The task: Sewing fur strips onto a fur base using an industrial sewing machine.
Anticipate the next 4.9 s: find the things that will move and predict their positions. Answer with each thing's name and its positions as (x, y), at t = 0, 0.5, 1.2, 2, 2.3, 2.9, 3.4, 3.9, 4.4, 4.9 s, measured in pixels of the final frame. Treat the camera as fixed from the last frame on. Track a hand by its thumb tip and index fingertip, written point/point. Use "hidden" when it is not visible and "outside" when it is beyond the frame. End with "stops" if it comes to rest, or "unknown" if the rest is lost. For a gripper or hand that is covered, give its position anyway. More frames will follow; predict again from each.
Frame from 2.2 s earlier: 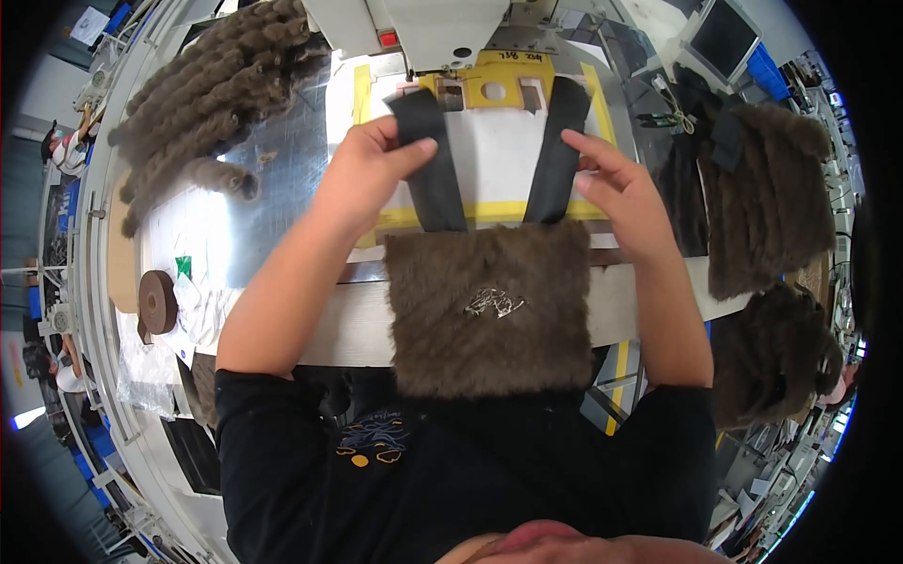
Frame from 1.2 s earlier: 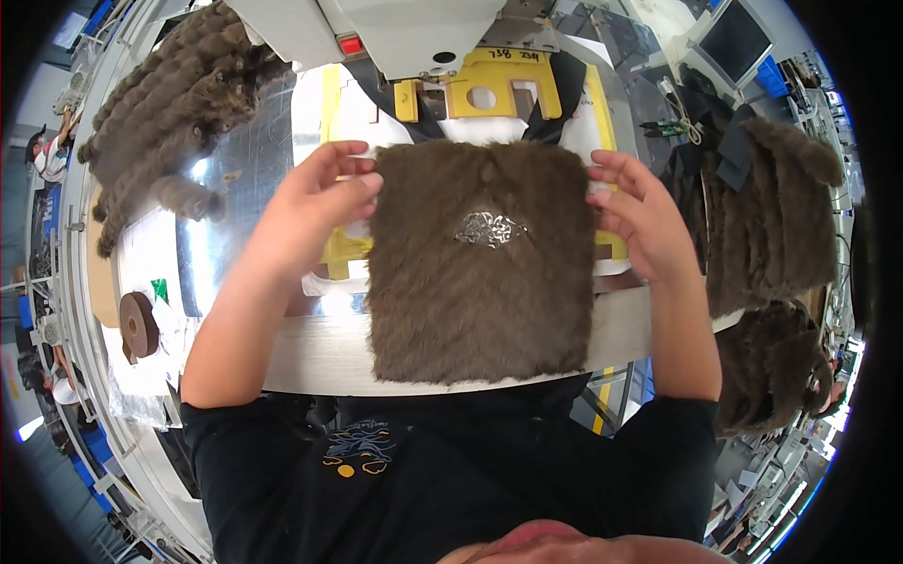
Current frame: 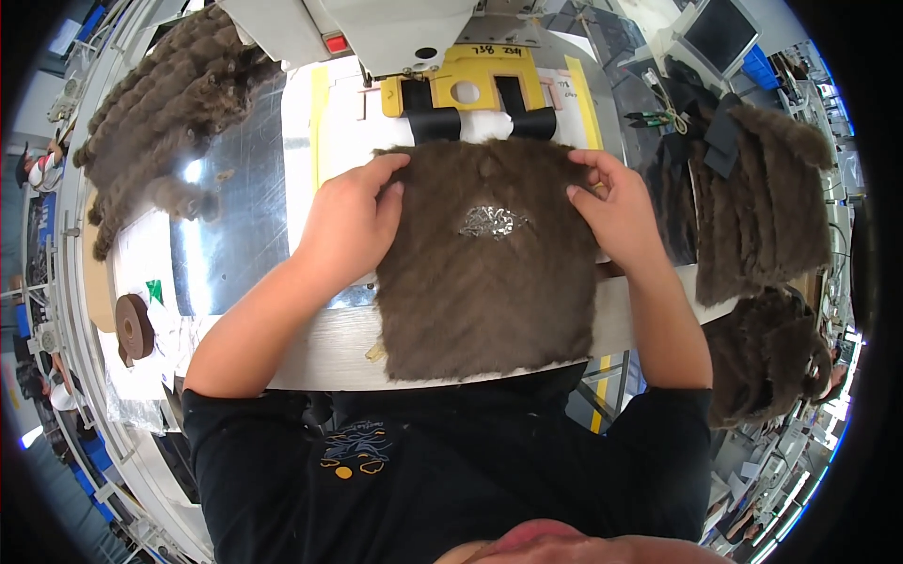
brown fur panel with silver ornament and black straps: (487, 258) (482, 287) (488, 266) (488, 271) (495, 257) (493, 250) (493, 246) (480, 226) (479, 226) (491, 224)
left hand: (394, 190)/(401, 165) (399, 222)/(408, 193) (399, 226)/(396, 176) (356, 111)/(350, 128) (368, 77)/(361, 86) (390, 169)/(370, 148) (411, 199)/(406, 170) (395, 177)/(388, 148) (388, 174)/(380, 141) (396, 184)/(402, 156)
right hand: (570, 192)/(571, 167) (553, 134)/(540, 123) (593, 158)/(589, 137) (565, 195)/(568, 184) (570, 179)/(571, 163) (573, 122)/(580, 122) (565, 77)/(551, 73) (587, 117)/(586, 93) (563, 163)/(564, 147) (570, 157)/(570, 137)

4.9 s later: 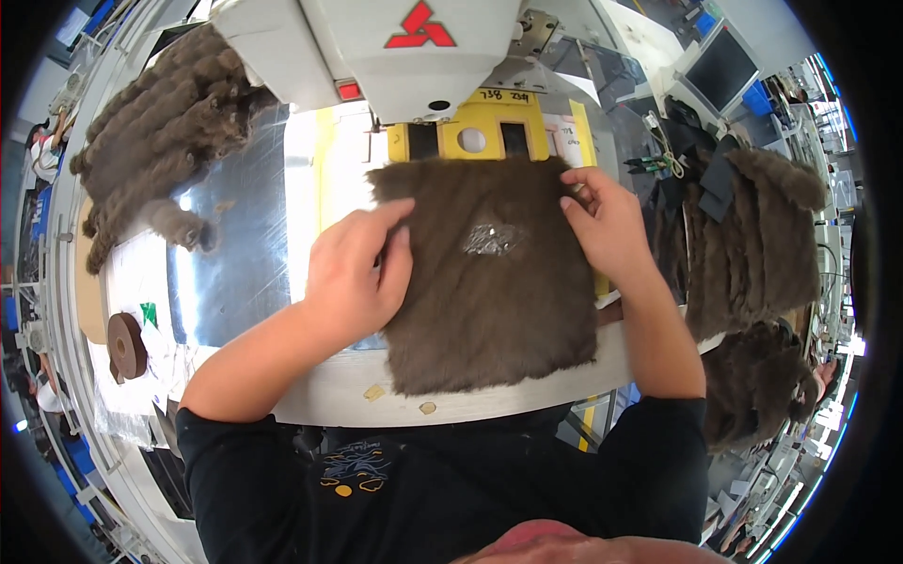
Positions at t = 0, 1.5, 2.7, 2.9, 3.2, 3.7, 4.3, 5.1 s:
brown fur panel with silver ornament and black straps: (488, 272) (461, 292) (474, 272) (477, 270) (484, 246) (486, 245) (489, 257) (462, 269)
left hand: (397, 232)/(405, 205) (364, 248)/(370, 220) (383, 224)/(374, 184) (388, 217)/(378, 178) (389, 189)/(384, 162) (387, 177)/(378, 152) (388, 188)/(387, 162) (362, 179)/(369, 159)
right hand: (566, 202)/(568, 182) (554, 224)/(549, 201) (580, 215)/(584, 197) (567, 219)/(571, 201) (566, 183)/(565, 164) (565, 169)/(561, 137) (568, 175)/(563, 147) (548, 180)/(545, 154)

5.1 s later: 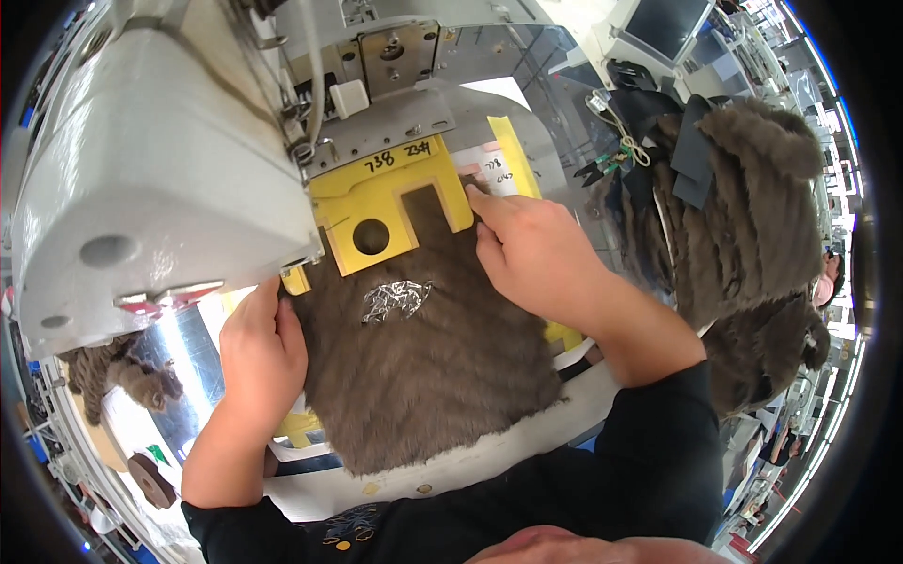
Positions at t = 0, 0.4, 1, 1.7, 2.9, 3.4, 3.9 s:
brown fur panel with silver ornament and black straps: (420, 343) (424, 335) (427, 324) (431, 307) (422, 352) stops
twisted brown fur strip: (138, 379) (138, 379) (138, 379) (138, 379) (262, 380) (373, 305) (371, 328)
left hand: (279, 302)/(278, 276) (284, 299)/(281, 271) (283, 290)/(277, 253) (281, 287)/(274, 256) (404, 347)/(398, 321) (321, 348)/(314, 308) (293, 388)/(273, 324)
right hand: (487, 233)/(476, 196) (491, 221)/(478, 187) (498, 213)/(479, 177) (502, 198)/(490, 160) (463, 351)/(452, 316) (567, 270)/(575, 195) (531, 300)/(515, 271)

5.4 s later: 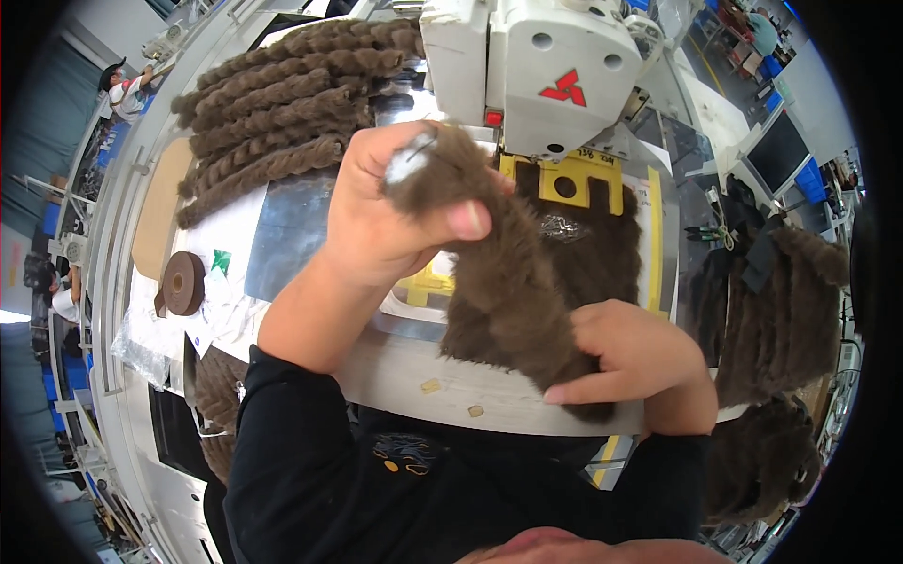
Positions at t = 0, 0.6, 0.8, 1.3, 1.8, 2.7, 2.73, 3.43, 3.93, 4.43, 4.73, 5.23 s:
twisted brown fur strip: (511, 282) (570, 359) (569, 362) (573, 353) (594, 355) (531, 293) (530, 292) (524, 291) (529, 277) stops
left hand: (478, 257)/(486, 168) (559, 338)/(566, 292) (554, 356)/(567, 304) (554, 303)/(559, 278) (575, 325)/(590, 286) (499, 240)/(539, 212) (497, 236)/(536, 207) (511, 206)/(528, 188) (512, 212)/(522, 199) (511, 209)/(521, 199) (516, 211)/(527, 193) (515, 214)/(530, 189)
right hand: (549, 398)/(588, 357) (542, 318)/(546, 300) (541, 325)/(539, 306) (574, 320)/(590, 268) (592, 305)/(608, 287) (535, 185)/(541, 166) (534, 185)/(540, 162) (536, 179)/(539, 151) (552, 175)/(555, 168) (550, 167)/(552, 153) (573, 202)/(545, 182) (568, 205)/(558, 203)

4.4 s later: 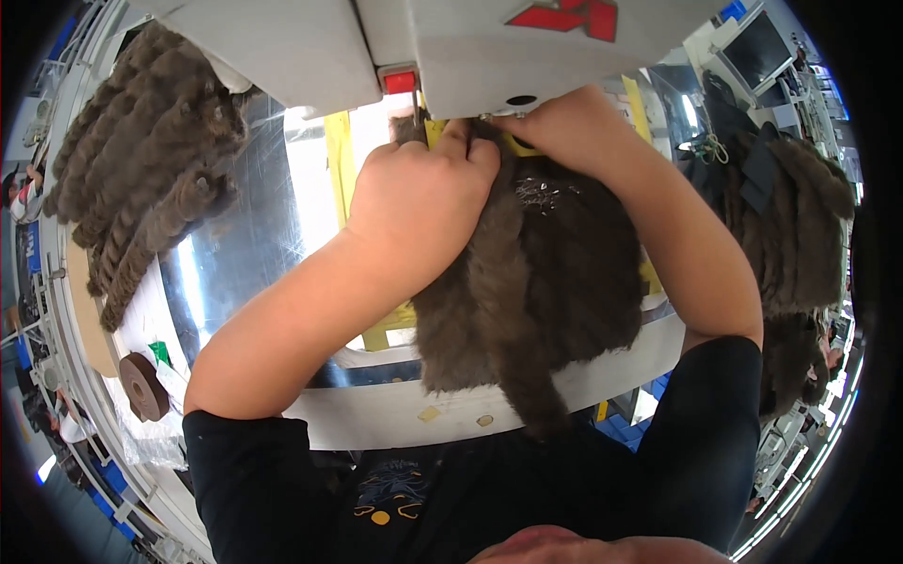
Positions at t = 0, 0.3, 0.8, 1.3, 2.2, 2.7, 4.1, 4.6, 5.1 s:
twisted brown fur strip: (501, 279) (513, 283) (506, 281) (504, 281) (520, 289) (519, 294) (495, 274) (486, 277) (487, 282)
left hand: (451, 177)/(461, 160) (458, 176)/(466, 148) (459, 183)/(470, 143) (457, 185)/(466, 153) (496, 238)/(516, 189) (501, 232)/(513, 182) (454, 178)/(481, 138) (434, 179)/(461, 130) (428, 177)/(455, 135)
right hand: (493, 110)/(491, 87) (536, 150)/(490, 130) (528, 152)/(512, 151) (529, 151)/(510, 150) (539, 141)/(505, 132) (543, 140)/(513, 130) (509, 91)/(501, 76) (520, 140)/(482, 132) (516, 145)/(484, 134)

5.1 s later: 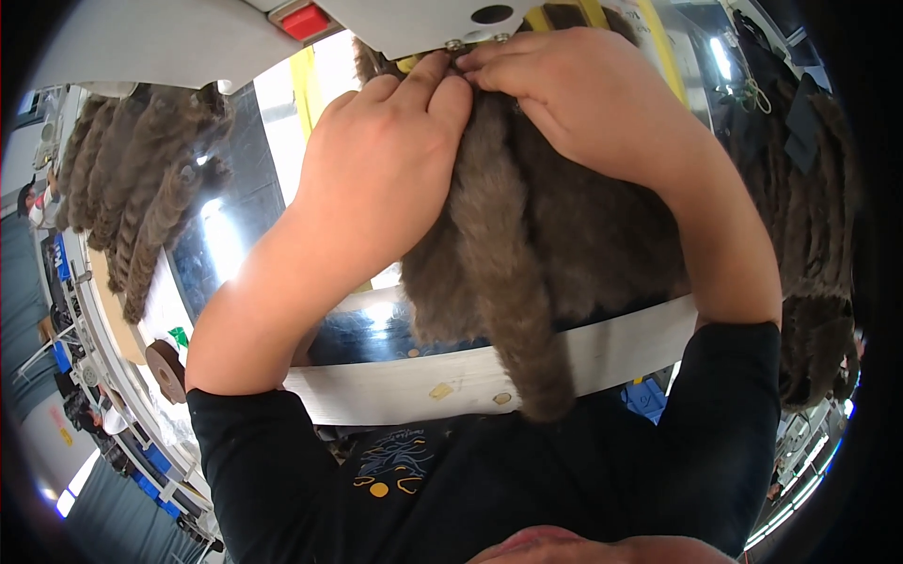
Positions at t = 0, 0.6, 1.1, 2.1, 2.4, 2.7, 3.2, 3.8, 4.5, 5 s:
twisted brown fur strip: (498, 247) (497, 255) (505, 260) (490, 267) (401, 347) (292, 394) (316, 377) (359, 449) (362, 475) (429, 343)
left hand: (420, 129)/(448, 78) (433, 163)/(451, 120) (451, 176)/(479, 118) (510, 381)/(541, 349) (410, 416)/(420, 395) (325, 436)/(277, 443) (381, 456)/(315, 479) (385, 489)/(356, 491) (407, 515)/(383, 539) (519, 494)/(502, 482)
right hand: (523, 83)/(484, 74) (529, 113)/(502, 114) (555, 119)/(524, 114) (526, 111)/(487, 99) (493, 128)/(456, 114) (484, 187)/(451, 168) (370, 395)/(338, 387) (396, 424)/(366, 436) (434, 452)/(415, 444) (490, 442)/(504, 444)

